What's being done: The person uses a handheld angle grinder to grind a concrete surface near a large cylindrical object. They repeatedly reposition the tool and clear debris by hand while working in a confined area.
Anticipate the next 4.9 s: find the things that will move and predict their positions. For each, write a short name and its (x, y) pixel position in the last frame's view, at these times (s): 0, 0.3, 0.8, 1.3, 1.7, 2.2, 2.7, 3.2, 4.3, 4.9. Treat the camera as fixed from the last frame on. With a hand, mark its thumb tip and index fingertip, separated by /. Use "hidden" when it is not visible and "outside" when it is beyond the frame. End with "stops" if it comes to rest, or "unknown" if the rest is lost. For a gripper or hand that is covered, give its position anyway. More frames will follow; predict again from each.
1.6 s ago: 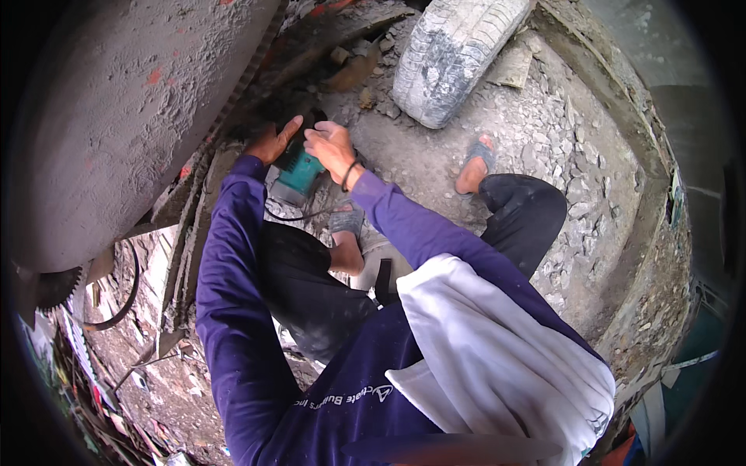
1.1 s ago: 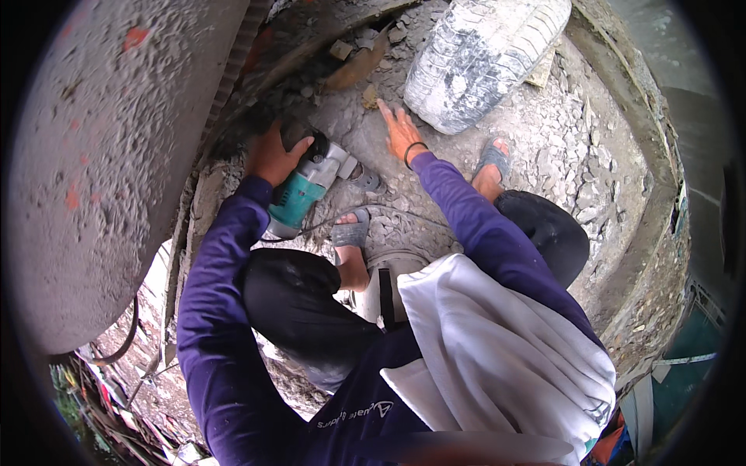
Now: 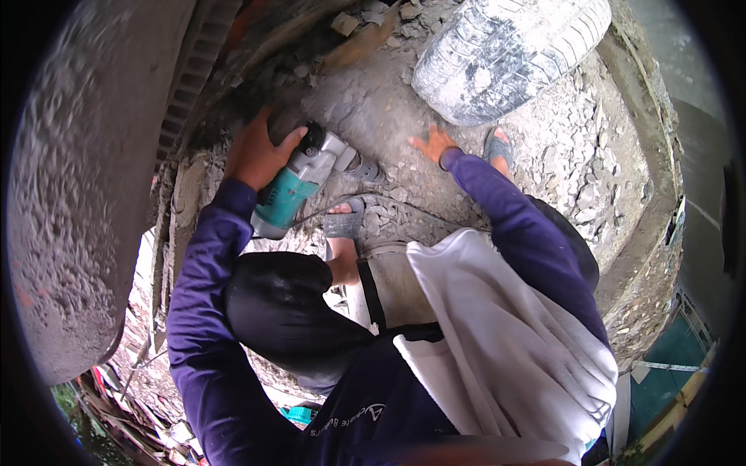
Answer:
gray and teal demolition hammer: (305, 172) (310, 167) (313, 164) (313, 168) (311, 169) (316, 161) (399, 236) (390, 246) (381, 177) (389, 94)
left hand: (303, 131)/(270, 109) (302, 138)/(272, 119) (309, 129)/(280, 111) (313, 132)/(285, 111) (320, 133)/(293, 114) (316, 127)/(302, 120) (431, 203)/(412, 202) (411, 270)/(400, 264) (398, 297)/(384, 282) (398, 169)/(384, 157)
right hand: (411, 144)/(432, 133) (403, 116)/(427, 105) (447, 216)/(444, 203) (411, 12)/(417, 2) (408, 42)/(409, 39) (446, 243)/(449, 230) (446, 177)/(444, 179) (402, 180)/(385, 193) (407, 38)/(398, 48) (420, 8)/(406, 21)

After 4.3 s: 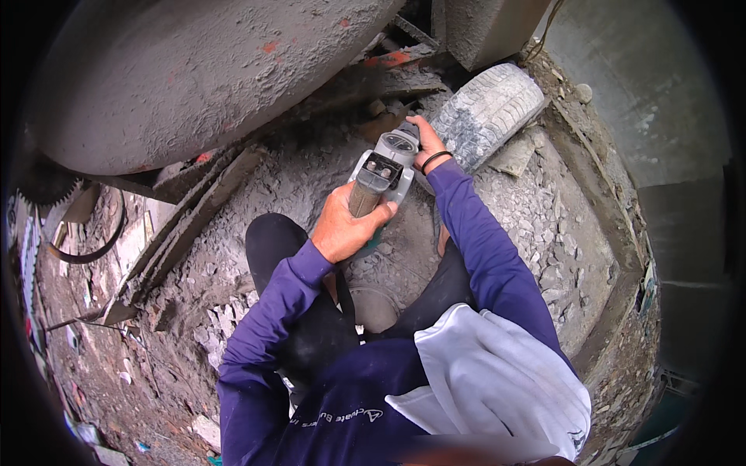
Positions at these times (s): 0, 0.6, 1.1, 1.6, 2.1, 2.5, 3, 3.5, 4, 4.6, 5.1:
gray and teal demolition hammer: (384, 172) (394, 138) (378, 127) (392, 136) (373, 148) (363, 158) (356, 177) (367, 161) (395, 151) stops
left hand: (390, 207)/(381, 207) (397, 149)/(389, 152) (375, 132)/(369, 140) (385, 148)/(378, 148) (365, 164)/(362, 166) (350, 176)/(347, 183) (338, 198)/(338, 203) (356, 178)/(352, 177) (401, 166)/(396, 157) (396, 170)/(391, 167) (393, 172)/(389, 166)
right hand: (407, 114)/(401, 120) (417, 102)/(408, 109) (414, 98)/(395, 105) (423, 103)/(401, 112) (412, 109)/(394, 124) (404, 115)/(390, 130) (394, 132)/(386, 146) (405, 116)/(393, 127) (425, 111)/(409, 120) stops

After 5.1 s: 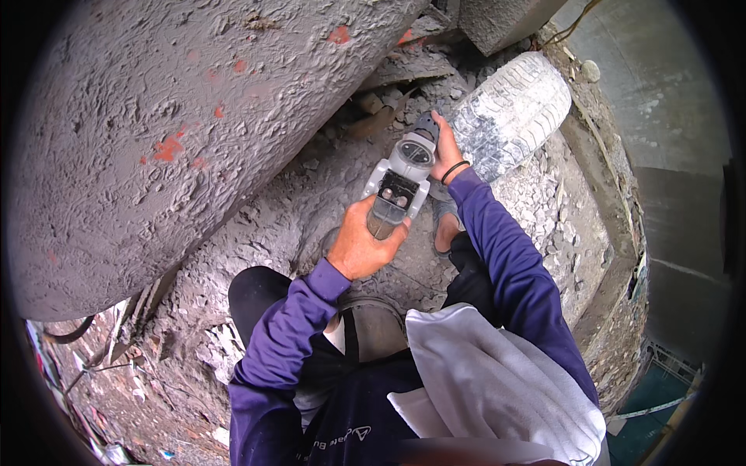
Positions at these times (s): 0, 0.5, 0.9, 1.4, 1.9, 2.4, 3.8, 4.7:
gray and teal demolition hammer: (402, 179) (399, 181) (397, 182) (389, 183) (381, 188) (355, 193) (369, 179) (385, 140)
left hand: (408, 225)/(401, 213) (404, 224)/(397, 214) (402, 223)/(395, 211) (395, 224)/(388, 217) (380, 227)/(374, 221) (343, 225)/(341, 226) (368, 215)/(362, 218) (400, 169)/(393, 178)
right hand: (434, 112)/(416, 123) (434, 109)/(414, 125) (432, 110)/(413, 124) (428, 111)/(409, 125) (422, 113)/(403, 129) (405, 120)/(391, 140) (399, 102)/(392, 116) (417, 75)/(403, 84)

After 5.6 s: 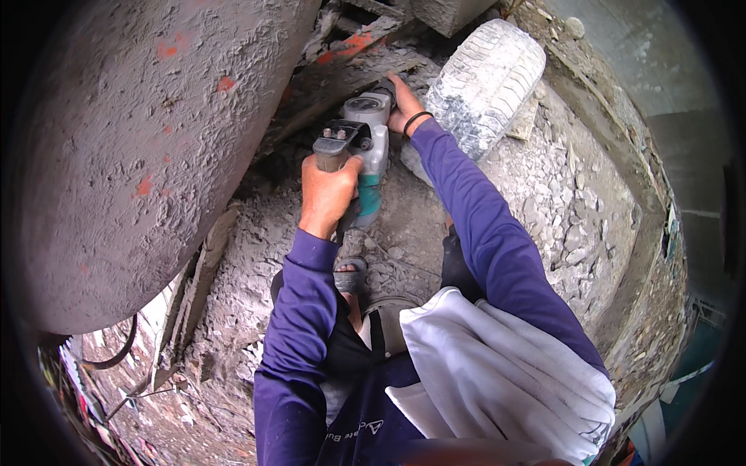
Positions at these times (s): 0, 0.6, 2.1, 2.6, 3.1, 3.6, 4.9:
gray and teal demolition hammer: (359, 142) (356, 144) (382, 152) (388, 138) (388, 136) (384, 143) (366, 174)
left hand: (360, 158)/(356, 173) (355, 169)/(352, 182) (399, 185)/(391, 188) (395, 179)/(392, 182) (392, 179)/(386, 178) (393, 180)/(386, 176) (355, 201)/(356, 208)
right hand: (389, 72)/(372, 84) (388, 78)/(373, 92) (394, 81)/(386, 96) (393, 80)/(389, 91) (395, 84)/(391, 94) (391, 82)/(389, 91) (386, 111)/(391, 131)

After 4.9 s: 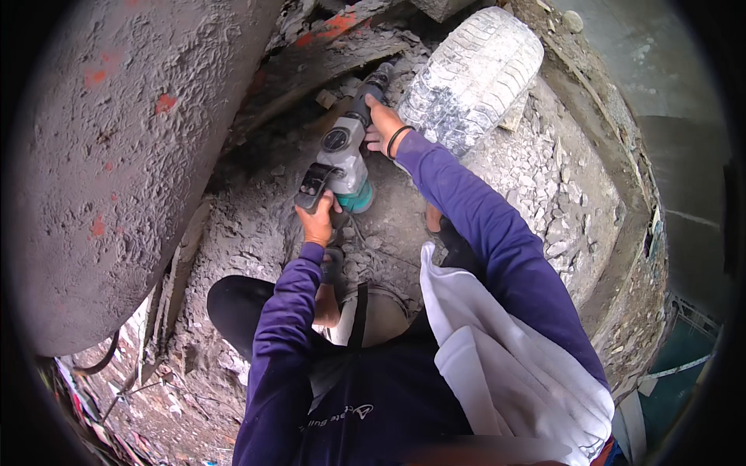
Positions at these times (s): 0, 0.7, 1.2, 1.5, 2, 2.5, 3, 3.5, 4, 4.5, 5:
gray and teal demolition hammer: (342, 161) (360, 147) (363, 147) (321, 224) (338, 225) (333, 188) (338, 193) (338, 192) (338, 190) (342, 195) (344, 196)
left hand: (329, 191)/(331, 198) (349, 183)/(346, 183) (354, 193)/(351, 187) (332, 280)/(329, 275) (336, 291)/(329, 272) (342, 261)/(341, 223) (350, 270)/(352, 233) (351, 267)/(353, 237) (352, 260)/(355, 222) (354, 263)/(352, 232) (360, 264)/(354, 225)
right hand: (365, 94)/(370, 113) (372, 70)/(368, 94) (360, 79)/(360, 90) (335, 134)/(334, 145) (357, 138)/(352, 152) (383, 109)/(364, 129) (391, 110)/(367, 133) (390, 113)/(364, 137) (389, 112)/(366, 133) (387, 115)/(366, 137) (383, 117)/(366, 135)

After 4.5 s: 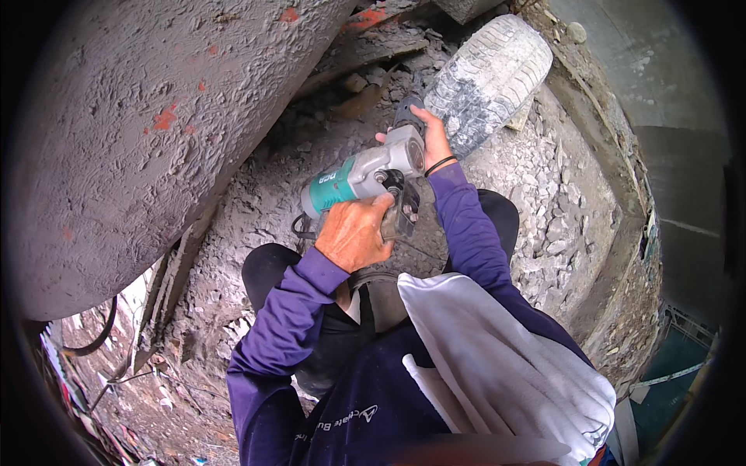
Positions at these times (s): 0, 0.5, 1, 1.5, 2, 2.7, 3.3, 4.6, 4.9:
gray and teal demolition hammer: (373, 172) (374, 175) (374, 176) (375, 177) (375, 181) (371, 185) (371, 149) (375, 159) (377, 158)
left hand: (385, 237)/(386, 205) (389, 239)/(386, 200) (389, 240)/(385, 200) (390, 240)/(386, 200) (388, 239)/(381, 201) (371, 239)/(363, 213) (363, 178)/(363, 167) (377, 186)/(370, 180) (377, 185)/(370, 180)
right hand: (416, 105)/(394, 123) (412, 106)/(394, 122) (412, 106)/(394, 122) (412, 106)/(393, 122) (410, 107)/(395, 120) (399, 103)/(383, 119) (402, 90)/(388, 99) (407, 93)/(388, 109) (409, 93)/(391, 107)

